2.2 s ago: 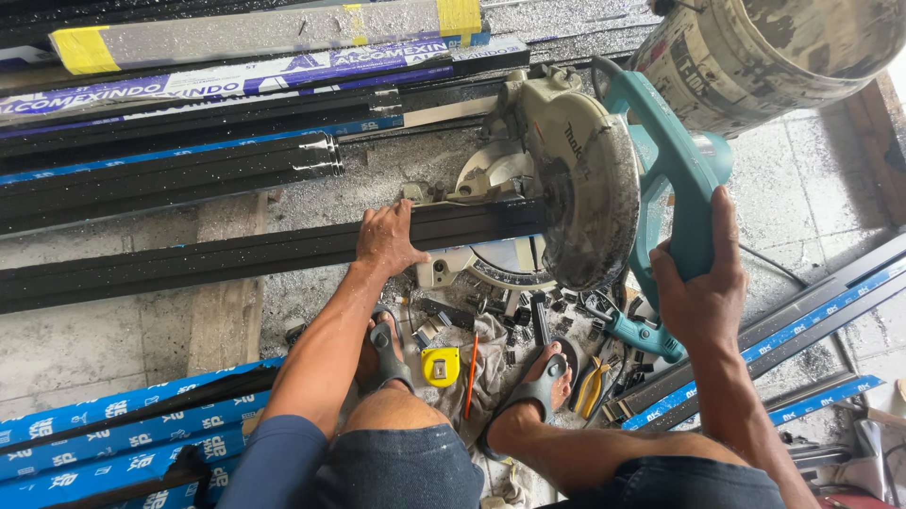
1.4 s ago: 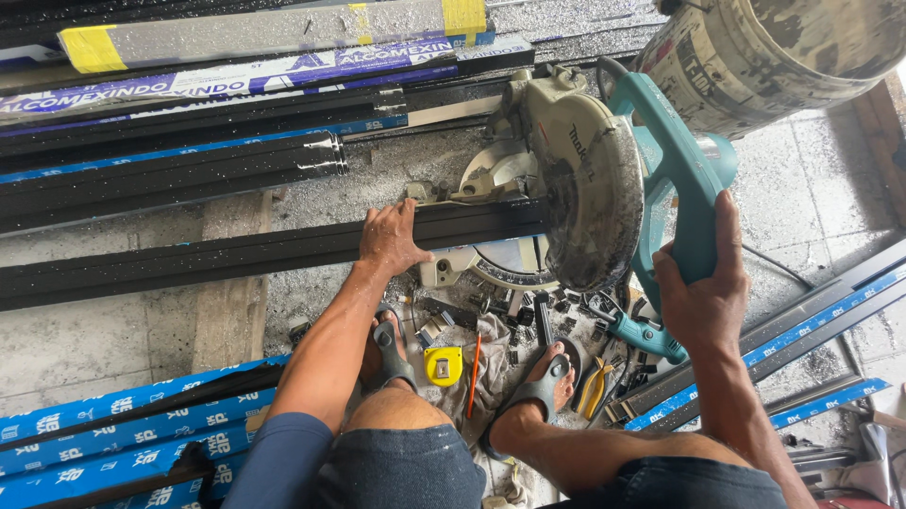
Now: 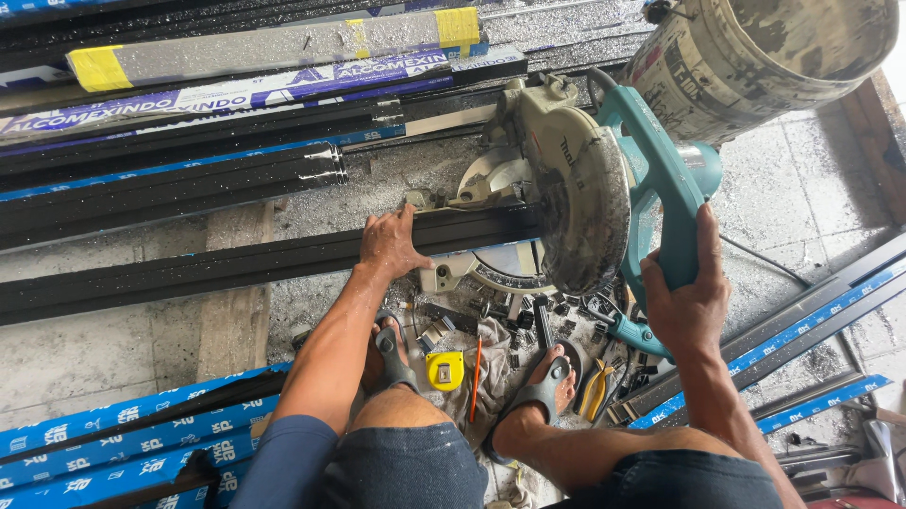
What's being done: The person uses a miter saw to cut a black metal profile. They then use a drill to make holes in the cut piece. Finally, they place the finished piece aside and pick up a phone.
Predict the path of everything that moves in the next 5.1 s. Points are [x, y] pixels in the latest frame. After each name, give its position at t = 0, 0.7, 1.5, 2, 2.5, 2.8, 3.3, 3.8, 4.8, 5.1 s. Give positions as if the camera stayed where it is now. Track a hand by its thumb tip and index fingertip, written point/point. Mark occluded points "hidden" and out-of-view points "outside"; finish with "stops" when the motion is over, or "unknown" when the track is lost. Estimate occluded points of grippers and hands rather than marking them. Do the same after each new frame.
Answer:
right hand: [651, 274]/[708, 216] [649, 278]/[705, 221] [656, 267]/[713, 208] [668, 247]/[721, 180] [663, 255]/[717, 191] [661, 260]/[715, 198] [657, 264]/[712, 205] [652, 267]/[708, 211] [646, 273]/[702, 221] [647, 274]/[702, 223]

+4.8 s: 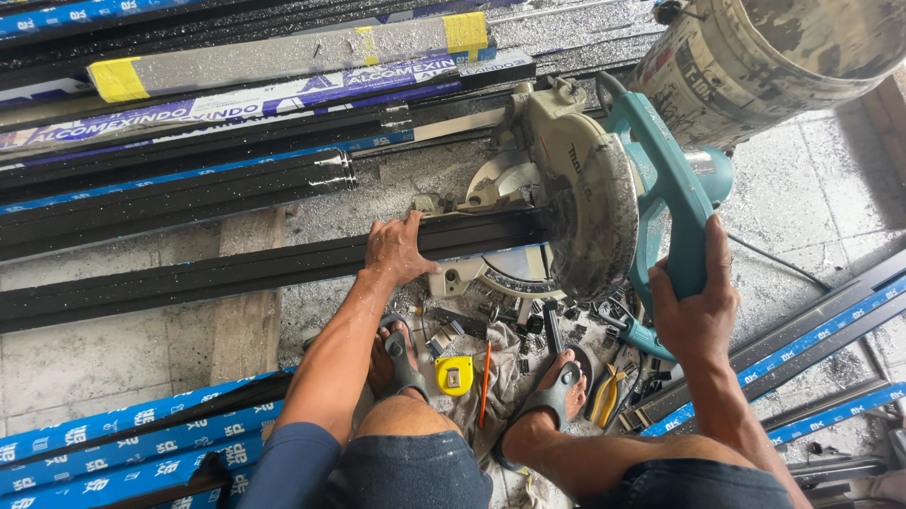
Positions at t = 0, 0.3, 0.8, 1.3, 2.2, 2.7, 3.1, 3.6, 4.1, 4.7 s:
long black metal profile: [279, 266] [278, 265] [321, 259] [336, 281] [345, 313] [346, 307] [356, 301] [357, 297] [353, 313] [345, 308]
teal and beige miter saw: [606, 205] [605, 204] [619, 155] stops
yellow-handled pliers: [607, 394] [607, 394] [607, 394] [612, 388] [619, 377] [626, 384] [609, 323] [602, 320] [600, 309] [592, 312]
left hand: [441, 277]/[423, 225] [442, 278]/[423, 224] [445, 277]/[421, 224] [430, 298]/[407, 259] [458, 340]/[439, 292] [460, 315]/[441, 287] [459, 306]/[442, 291] [457, 317]/[445, 305] [447, 321]/[441, 298] [444, 315]/[432, 297]
right hand: [660, 279]/[718, 227] [661, 280]/[717, 228] [722, 149]/[795, 103] [576, 370]/[574, 357] [592, 389]/[600, 400] [630, 398]/[616, 388] [592, 374]/[589, 352] [587, 372]/[583, 359] [581, 357]/[578, 347] [577, 353]/[577, 345]

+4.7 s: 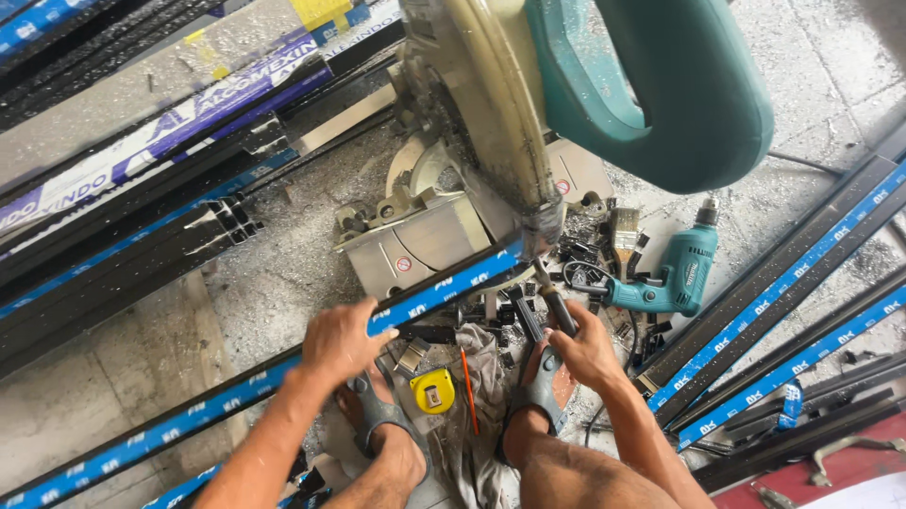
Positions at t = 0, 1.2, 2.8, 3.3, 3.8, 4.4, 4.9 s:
long black metal profile: [276, 378] [268, 383] [222, 423] [186, 429] [131, 452] [197, 400] [183, 402]
yellow-handled pliers: [552, 300] [553, 316] [540, 312] hidden hidden [598, 338] [598, 338]
left hand: [392, 346]/[376, 328] [394, 349]/[379, 336] [386, 349]/[385, 337] [405, 342]/[391, 319] [376, 352]/[373, 328] [320, 335]/[299, 342] [371, 341]/[350, 292]
right hand: [551, 341]/[551, 332] [553, 372]/[541, 352] [536, 342]/[536, 347] unknown

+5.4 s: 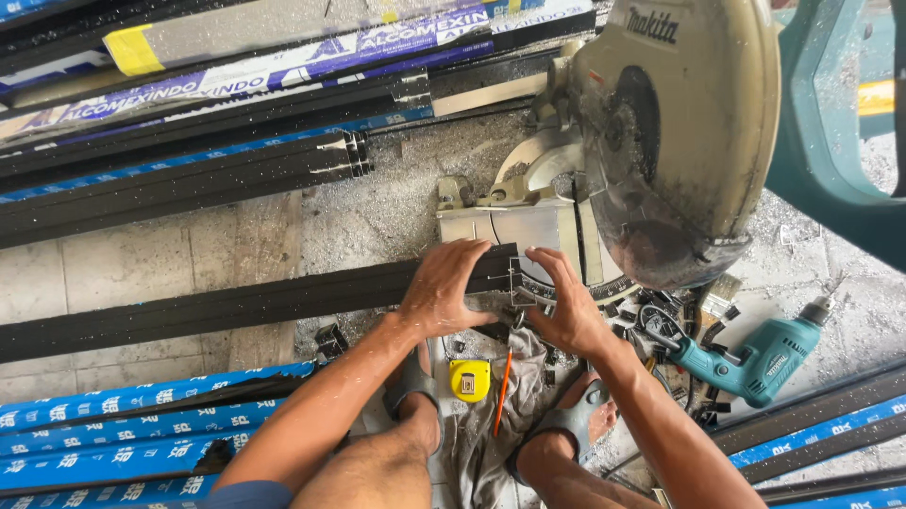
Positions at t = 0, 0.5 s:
small black profile offcut: [524, 287] [507, 269]
left hand: [494, 324]/[492, 250] [512, 302]/[506, 244]
right hand: [538, 317]/[528, 259] [527, 302]/[515, 243]

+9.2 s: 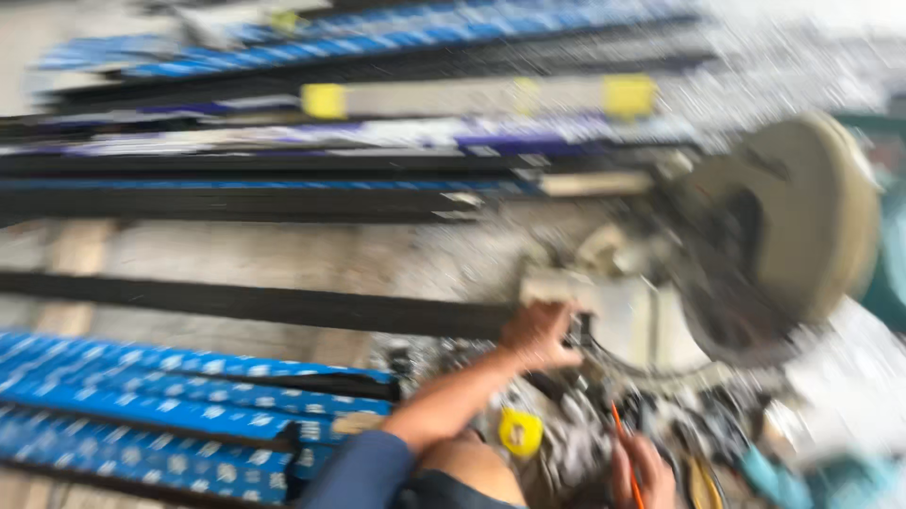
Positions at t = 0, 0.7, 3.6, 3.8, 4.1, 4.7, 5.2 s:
long black metal profile: [290, 305] [367, 304] [276, 334] [276, 334] [276, 334] [331, 297] [385, 277]
teal and beige miter saw: [757, 240] [757, 240] [757, 240] [757, 240] [757, 240] [757, 240] [772, 211]
orange pencil: hidden [573, 352] [586, 422] stops
small black profile offcut: [580, 331] [570, 311] hidden hidden hidden hidden hidden
left hand: [579, 361]/[581, 314] [556, 337]/[572, 294] [420, 433]/[427, 419] [366, 437]/[404, 419] [392, 437]/[422, 387] [442, 332]/[446, 277] [515, 311]/[511, 262]

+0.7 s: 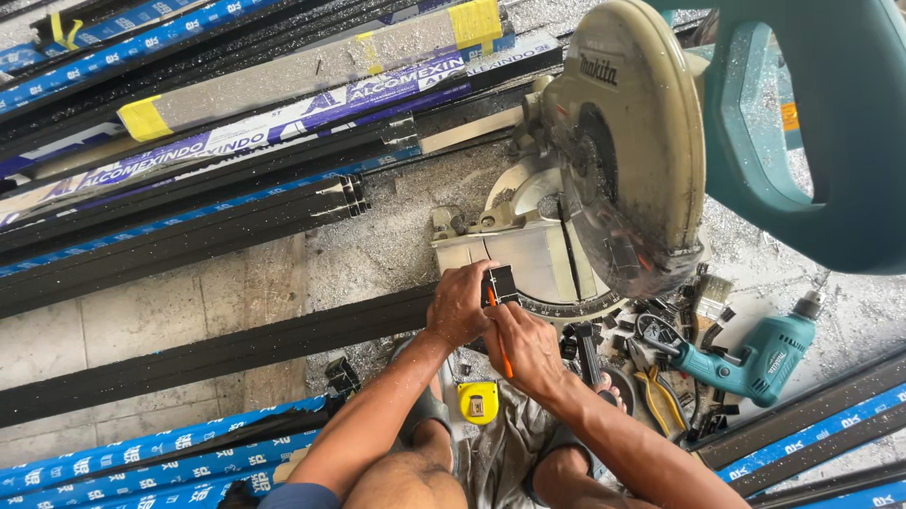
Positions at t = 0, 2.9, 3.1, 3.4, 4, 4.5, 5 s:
long black metal profile: [262, 344] [156, 409] [156, 409] [156, 409] [251, 333] [303, 297] [300, 281]
teal and beige miter saw: [644, 163] [644, 163] [644, 163] [644, 163] [644, 163] [627, 154] [627, 154]
orange pencil: [500, 332] [539, 391] stops
left hand: [493, 313]/[497, 267] [374, 449]/[383, 430] [292, 487]/[342, 448] [307, 488]/[345, 415] [381, 335]/[372, 278] [451, 295]/[434, 246] [451, 285]/[436, 232]

